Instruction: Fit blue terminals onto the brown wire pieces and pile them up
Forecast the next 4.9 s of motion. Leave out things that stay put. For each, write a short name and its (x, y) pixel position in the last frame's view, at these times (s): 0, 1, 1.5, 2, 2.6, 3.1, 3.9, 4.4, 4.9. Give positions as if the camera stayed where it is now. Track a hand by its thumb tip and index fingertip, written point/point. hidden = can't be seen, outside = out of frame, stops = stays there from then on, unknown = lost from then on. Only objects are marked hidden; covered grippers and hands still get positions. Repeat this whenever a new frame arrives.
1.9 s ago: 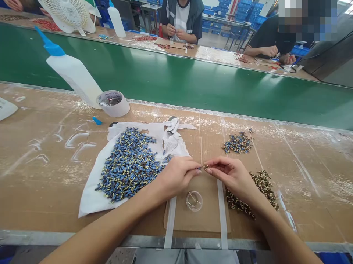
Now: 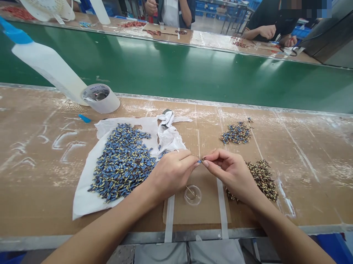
small blue terminal: (199, 161) (198, 165) (198, 160) (198, 161) (196, 166) (195, 167) hidden hidden hidden
small brown wire piece: (203, 159) (201, 164) (201, 158) (201, 161) (199, 166) (197, 165) hidden hidden hidden
small blue terminal: hidden hidden hidden hidden hidden hidden hidden (172, 147) (184, 153)
left hand: (197, 164)/(197, 165) (193, 168)/(196, 173) (196, 164)/(194, 170) (195, 164)/(196, 169) (189, 170)/(194, 177) (188, 170)/(193, 178) (150, 147)/(146, 153) (172, 150)/(174, 144) (183, 155)/(187, 156)
right hand: (205, 163)/(205, 164) (202, 168)/(205, 172) (203, 163)/(204, 163) (201, 163)/(203, 164) (199, 167)/(202, 173) (197, 168)/(200, 173) (248, 128)/(245, 128) (241, 132)/(237, 132) (216, 162)/(212, 165)

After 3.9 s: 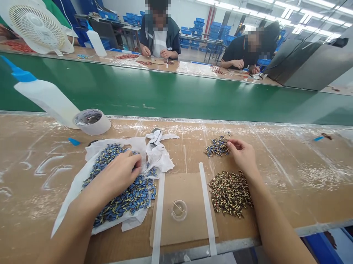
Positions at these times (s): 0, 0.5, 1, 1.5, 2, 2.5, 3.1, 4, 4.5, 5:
thin wooden glue stick: (177, 207) (177, 207) (177, 207) (178, 209) (178, 211) (180, 211) (192, 178) stops
small blue terminal: hidden (159, 165) (171, 170) (175, 172) (175, 175) (179, 180) (185, 184) stops
left hand: (140, 167)/(136, 172) (160, 168)/(161, 162) (171, 172)/(175, 172) (174, 175)/(182, 169) (173, 176)/(177, 177) (179, 183)/(178, 184) (189, 190)/(185, 192) (189, 190)/(186, 190) (188, 187)/(188, 186) (186, 187)/(188, 188)
right hand: (228, 142)/(227, 142) (221, 147)/(219, 146) (199, 175)/(197, 179) (176, 209)/(177, 210) (181, 216)/(180, 220) (181, 212)/(183, 215) (196, 173)/(197, 171) (193, 175)/(192, 175) (192, 176)/(192, 177) (192, 180)/(190, 180)

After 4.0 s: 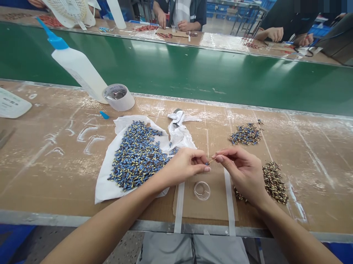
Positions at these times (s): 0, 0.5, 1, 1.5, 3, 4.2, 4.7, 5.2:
thin wooden glue stick: (212, 160) (212, 160) (211, 160) (216, 180) (200, 186) stops
small blue terminal: (207, 164) (207, 163) (207, 163) (205, 162) (203, 156) (205, 156) (207, 157) (206, 159)
small brown wire piece: hidden hidden hidden hidden (230, 151) (214, 157) (210, 155) (209, 157)
left hand: (211, 171)/(208, 171) (210, 169)/(210, 167) (209, 169)/(210, 169) (205, 164)/(207, 164) (203, 159)/(204, 159) (204, 160)/(208, 159) (205, 159)/(208, 162) (202, 159)/(203, 163)
right hand: (218, 158)/(217, 157) (217, 158)/(216, 159) (217, 162)/(215, 162) (222, 176)/(222, 178) (238, 150)/(232, 151) (218, 159)/(215, 157) (212, 158)/(211, 155) (211, 161)/(211, 161)

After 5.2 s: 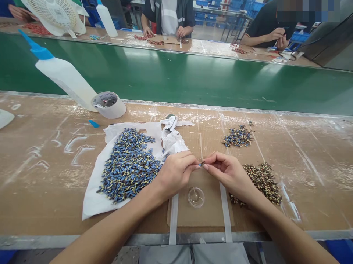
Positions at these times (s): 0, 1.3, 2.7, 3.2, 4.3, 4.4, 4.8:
left hand: (196, 165)/(197, 169) (191, 171)/(192, 175) (196, 165)/(192, 174) (196, 167)/(195, 174) stops
right hand: (205, 167)/(205, 167) (200, 172)/(206, 174) (202, 164)/(202, 166) (200, 166)/(205, 172) (202, 162)/(206, 169) (202, 163)/(206, 169) (203, 160)/(205, 166)

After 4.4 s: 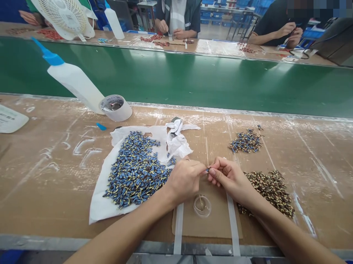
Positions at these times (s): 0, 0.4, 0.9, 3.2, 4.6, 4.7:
left hand: (202, 172)/(201, 180) (204, 171)/(203, 179) (202, 172)/(202, 180) (77, 184)/(88, 178) (187, 164)/(192, 167) (193, 168)/(199, 170)
right hand: (208, 170)/(212, 176) (210, 167)/(211, 173) (209, 168)/(212, 175) (208, 179)/(202, 180) (208, 175)/(204, 180) (207, 175)/(204, 180)

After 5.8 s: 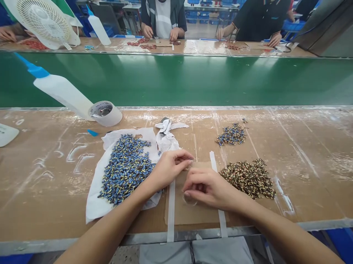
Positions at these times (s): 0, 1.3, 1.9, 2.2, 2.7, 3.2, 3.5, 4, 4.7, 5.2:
thin wooden glue stick: hidden (204, 159) (201, 161) (201, 161) (191, 195) stops
small brown wire piece: hidden hidden hidden hidden hidden hidden hidden (220, 156) (215, 150) (203, 154)
left hand: (192, 162)/(195, 162) (195, 168)/(198, 168) (194, 170)/(199, 169) (195, 169)/(198, 169) (193, 167)/(198, 168) (195, 168)/(197, 168) (196, 167)/(197, 167) (195, 168)/(197, 168) (194, 164)/(195, 164) (192, 160)/(197, 159)
right hand: (187, 194)/(187, 196) (206, 158)/(206, 158) (205, 161)/(203, 160) (206, 160)/(205, 160) (194, 197)/(192, 198) (234, 163)/(232, 166) (225, 155)/(224, 158) (222, 156)/(221, 158) (217, 149)/(215, 151) (206, 158)/(205, 157)

